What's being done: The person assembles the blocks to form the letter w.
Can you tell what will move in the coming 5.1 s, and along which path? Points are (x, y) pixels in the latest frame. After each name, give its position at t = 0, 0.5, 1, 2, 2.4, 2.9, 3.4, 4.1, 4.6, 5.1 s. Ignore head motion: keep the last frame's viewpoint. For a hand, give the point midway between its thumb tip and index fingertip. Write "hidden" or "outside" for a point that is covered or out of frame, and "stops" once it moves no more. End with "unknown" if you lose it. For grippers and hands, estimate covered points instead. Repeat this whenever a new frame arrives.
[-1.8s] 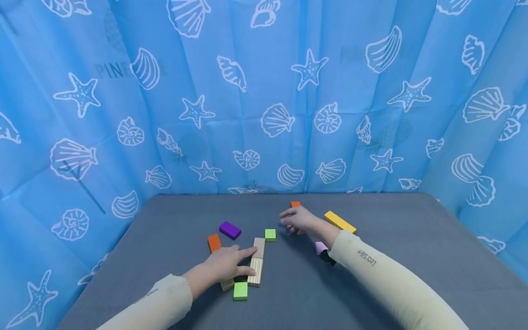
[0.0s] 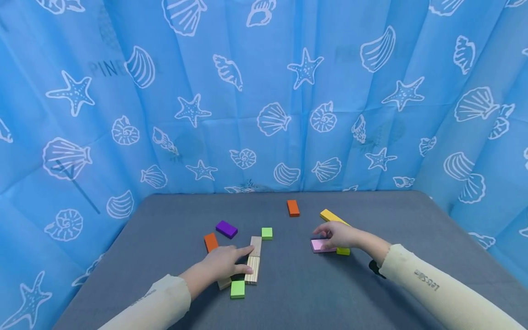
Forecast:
pink rectangular block: (323, 246) (318, 242) (298, 240) (279, 247) stops
purple rectangular block: (226, 229) (226, 229) (226, 229) (226, 229) (226, 229) (226, 229) (226, 229) (236, 228) (259, 213) (277, 214)
right hand: (322, 243) (320, 245) (300, 236) (284, 242) (283, 241) (260, 218) (235, 225) (242, 227) (264, 212) (282, 217)

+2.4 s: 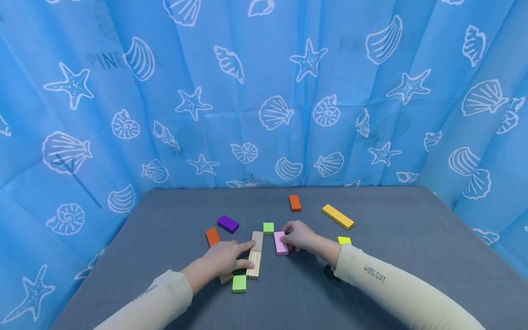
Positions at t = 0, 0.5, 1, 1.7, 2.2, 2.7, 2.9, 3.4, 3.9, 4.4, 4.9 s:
purple rectangular block: (228, 224) (228, 224) (228, 224) (237, 223) (261, 209) (279, 210) (282, 215) (289, 230) (292, 257) (291, 271) (287, 268)
right hand: (285, 237) (261, 214) (236, 220) (244, 223) (266, 208) (284, 212) (287, 218) (293, 235) (296, 261) (295, 277) (291, 275)

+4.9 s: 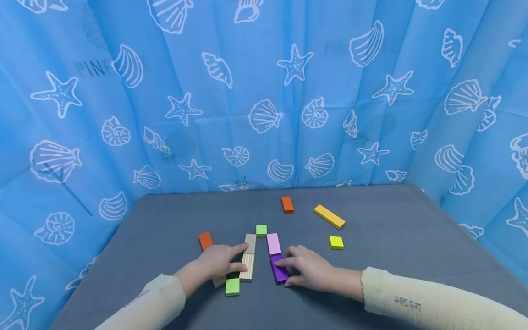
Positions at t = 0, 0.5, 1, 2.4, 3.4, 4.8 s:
small yellow square block: (337, 242) (337, 242) (337, 242) (337, 243) (310, 265) (294, 284)
left hand: (254, 258) (255, 258) (258, 258) (287, 256) stops
right hand: (283, 276) (283, 274) (283, 273) (341, 246) (317, 270) (301, 288)

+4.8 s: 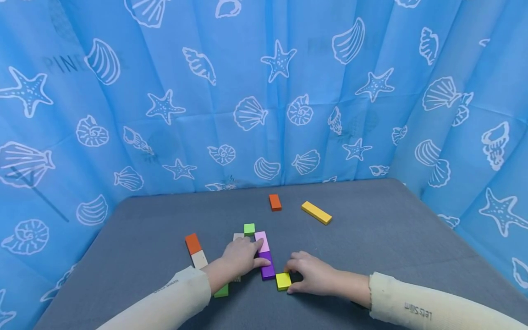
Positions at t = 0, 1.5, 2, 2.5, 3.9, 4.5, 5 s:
long yellow block: (316, 213) (316, 213) (316, 213) (316, 211) (307, 227) (298, 249) (295, 254)
right hand: (289, 285) (290, 201) (310, 207) (318, 212) (312, 218) (304, 238) (303, 244)

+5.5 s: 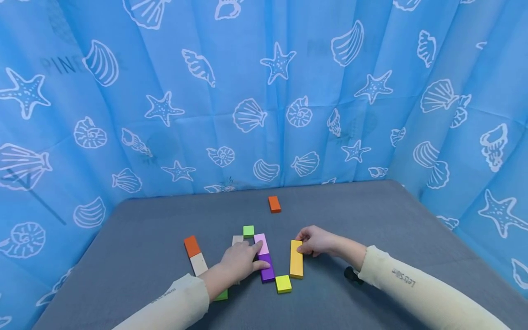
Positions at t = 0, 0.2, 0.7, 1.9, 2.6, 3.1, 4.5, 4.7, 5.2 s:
orange rectangular block: (274, 204) (274, 204) (274, 204) (274, 204) (274, 204) (273, 204) (289, 207) (292, 211) (296, 219)
right hand: (301, 249) (301, 249) (300, 248) (299, 249) (296, 210) (284, 198) (295, 205) (299, 208) (303, 215)

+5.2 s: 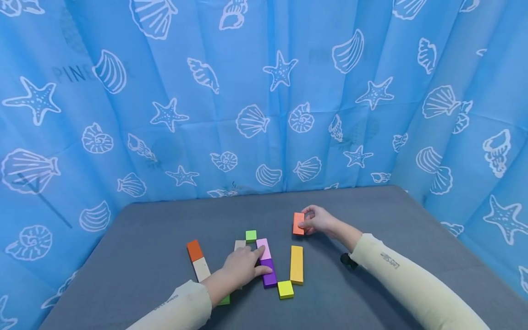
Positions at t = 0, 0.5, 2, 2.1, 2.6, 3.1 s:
orange rectangular block: (299, 224) (299, 230) (298, 236) stops
right hand: (305, 220) (306, 227) (304, 235) stops

